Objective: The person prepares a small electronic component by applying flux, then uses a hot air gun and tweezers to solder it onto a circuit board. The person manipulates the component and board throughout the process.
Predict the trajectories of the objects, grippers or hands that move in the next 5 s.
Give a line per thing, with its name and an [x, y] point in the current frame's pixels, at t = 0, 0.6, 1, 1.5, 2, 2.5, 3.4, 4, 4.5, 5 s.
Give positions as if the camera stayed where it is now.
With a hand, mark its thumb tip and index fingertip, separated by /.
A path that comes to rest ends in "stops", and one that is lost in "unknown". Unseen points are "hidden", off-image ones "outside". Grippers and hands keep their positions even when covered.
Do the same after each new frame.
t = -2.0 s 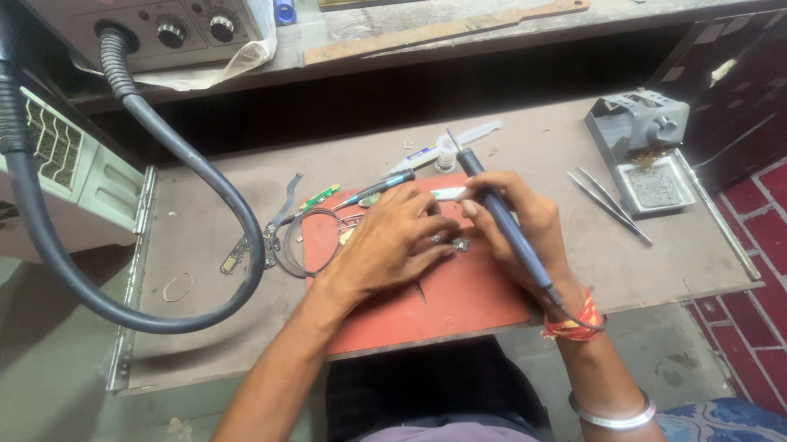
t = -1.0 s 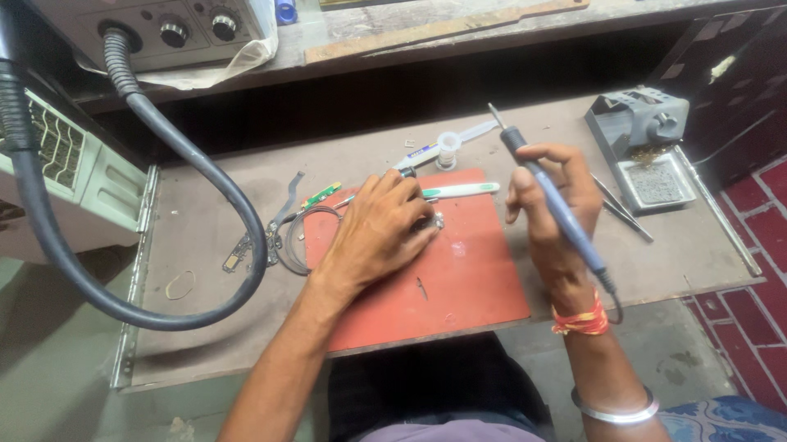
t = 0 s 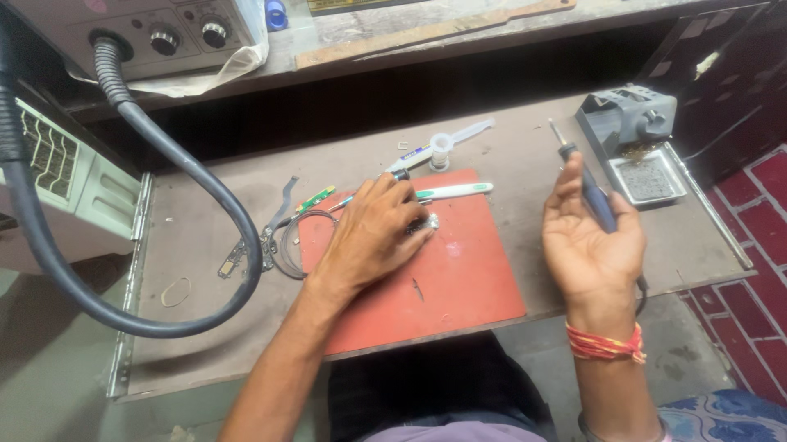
blue soldering iron: [596, 200] [576, 196] [575, 202] [562, 183] stops
small circuit board: [429, 222] [431, 224] [431, 223] [429, 225] [429, 224] [427, 226] [396, 88] [393, 83] [395, 79] [394, 67]
left hand: [429, 232]/[419, 223] [432, 235]/[421, 225] [431, 236]/[421, 225] [424, 220]/[417, 213] [428, 236]/[419, 225] [427, 233]/[423, 224] [387, 86]/[383, 82] [394, 93]/[388, 69] [396, 90]/[388, 66] [391, 80]/[382, 56]
right hand: [615, 191]/[574, 160] [587, 189]/[568, 174] [596, 201]/[567, 176] [582, 171]/[564, 175] [547, 163]/[543, 167] [512, 145]/[504, 150] [404, 83]/[396, 72] [410, 72]/[402, 69] [414, 69]/[407, 64] [434, 46]/[434, 32]

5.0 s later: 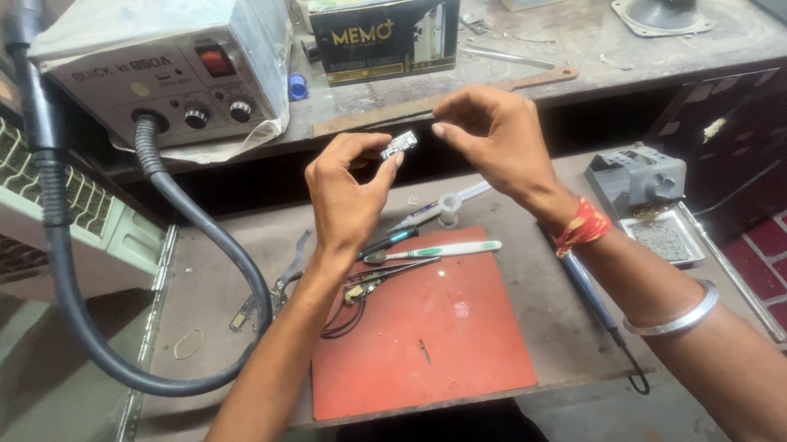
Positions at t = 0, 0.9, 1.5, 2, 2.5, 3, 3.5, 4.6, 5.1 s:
small circuit board: [400, 145] [399, 126] [395, 126] [392, 126] [390, 129] [388, 125] [396, 120] stops
left hand: [396, 156]/[387, 135] [398, 136]/[386, 115] [393, 136]/[382, 116] [392, 137]/[382, 118] [389, 137]/[378, 118] [391, 131]/[376, 114] [392, 129]/[377, 119] [382, 128]/[381, 120] [384, 126]/[382, 120]
right hand: [437, 125]/[437, 112] [424, 112]/[424, 95] [419, 111]/[415, 102] [418, 109]/[412, 99] [418, 106]/[415, 95] [418, 108]/[416, 96] [419, 110]/[417, 101] stops

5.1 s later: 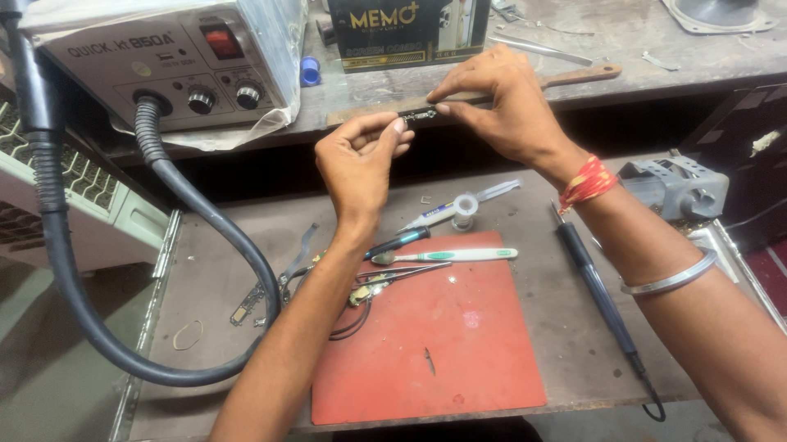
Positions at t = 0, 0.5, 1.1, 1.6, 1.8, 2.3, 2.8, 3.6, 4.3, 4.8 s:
left hand: [399, 122]/[396, 115] [393, 117]/[389, 113] [388, 124]/[383, 116] [381, 125]/[384, 121] [385, 123]/[392, 124] [398, 125]/[405, 129] [390, 119]/[407, 132] [391, 120]/[404, 129] [388, 117]/[402, 127] [394, 122]/[403, 125]

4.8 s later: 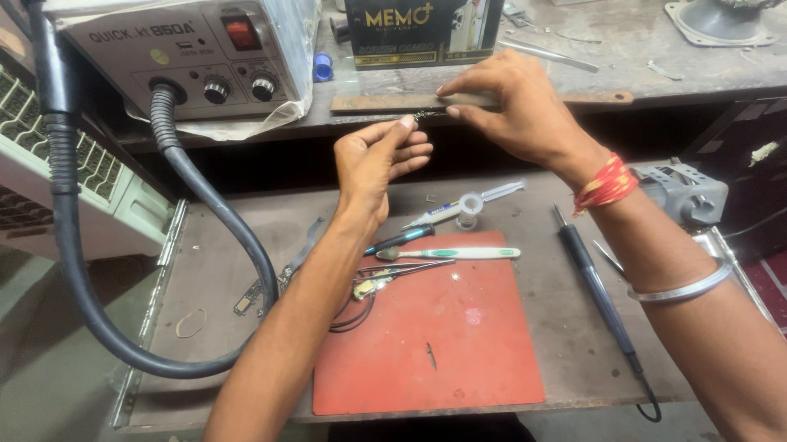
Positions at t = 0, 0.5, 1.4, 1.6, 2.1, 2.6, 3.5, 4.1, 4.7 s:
small circuit board: [425, 115] [423, 115] [415, 116] [390, 114] hidden hidden hidden hidden hidden
hot air gun with hose: [54, 66] [54, 66] [54, 66] [54, 66] [54, 66] [54, 66] [54, 66] [47, 40] [49, 37]
left hand: [408, 120]/[416, 123] [405, 117]/[415, 124] [403, 119]/[406, 148] [380, 115]/[386, 120] [280, 107]/[280, 105] [206, 118]/[192, 113] [143, 116]/[111, 107] [87, 103]/outside [75, 92]/[3, 55]
right hand: [452, 112]/[446, 92] [452, 111]/[449, 91] [432, 110]/[426, 93] [403, 112]/[393, 90] [301, 102]/[276, 63] [229, 95]/[202, 47] [210, 34]/outside [205, 38]/outside [204, 33]/[169, 4]

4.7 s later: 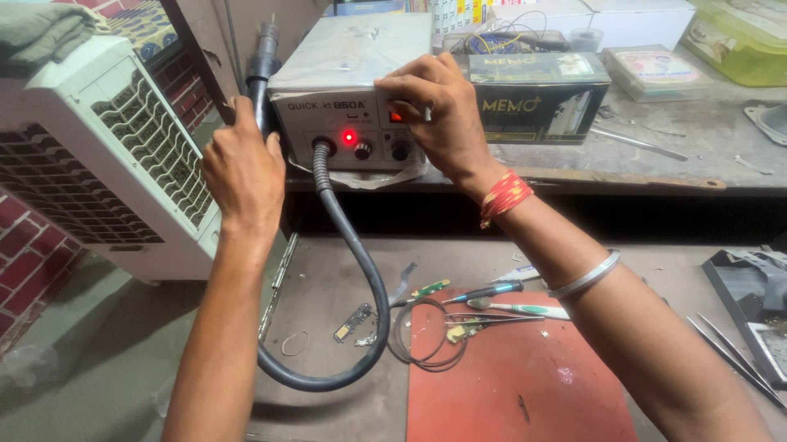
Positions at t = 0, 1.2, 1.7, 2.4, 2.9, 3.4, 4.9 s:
hot air gun with hose: [257, 96] [285, 70] [371, 80] [452, 110] [459, 114] [495, 109] [468, 126]
left hand: [273, 134]/[242, 106] [295, 87]/[269, 52] [342, 89]/[353, 61] [408, 129]/[435, 98] [467, 134]/[461, 120] [503, 127]/[512, 121] [465, 115]/[480, 118]
right hand: [388, 105]/[378, 86] [391, 108]/[386, 85] [413, 111]/[434, 70] [455, 123]/[452, 93] [474, 122]/[465, 98] [516, 128]/[512, 91] [548, 240]/[551, 230]

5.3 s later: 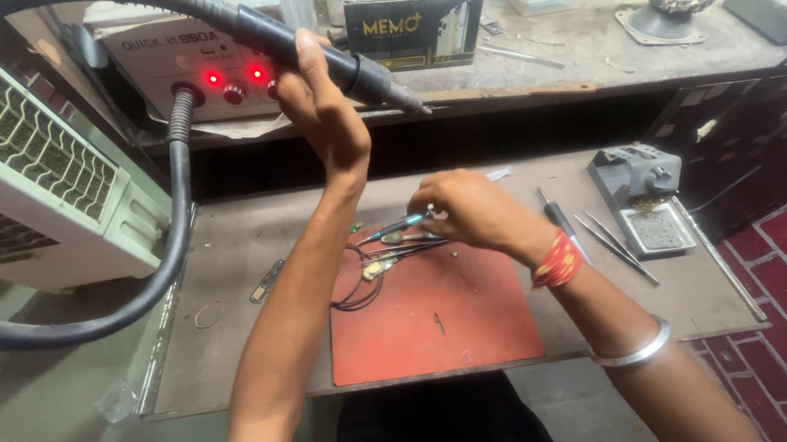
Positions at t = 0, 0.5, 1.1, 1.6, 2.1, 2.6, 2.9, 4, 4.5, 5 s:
hot air gun with hose: [312, 56] [302, 68] [294, 83] [292, 100] [284, 99] [275, 98] [263, 96] stops
metal tweezers: [408, 250] [408, 250] [403, 252] [406, 253] [413, 241] [487, 209] [491, 225] [483, 235] [484, 233] [486, 230]
left hand: [296, 40]/[333, 54] [291, 51]/[325, 64] [280, 72]/[320, 80] [275, 87]/[309, 92] [266, 91]/[305, 98] [255, 89]/[293, 91] [240, 88]/[283, 82] [240, 89]/[285, 89] stops
right hand: [419, 229]/[416, 214] [417, 239]/[412, 225] [413, 261]/[415, 238] [418, 253]/[418, 242] [435, 242]/[438, 229] [487, 198]/[485, 195] [489, 214]/[491, 212] [467, 244]/[473, 234] [471, 242]/[474, 232] [475, 236]/[475, 230]

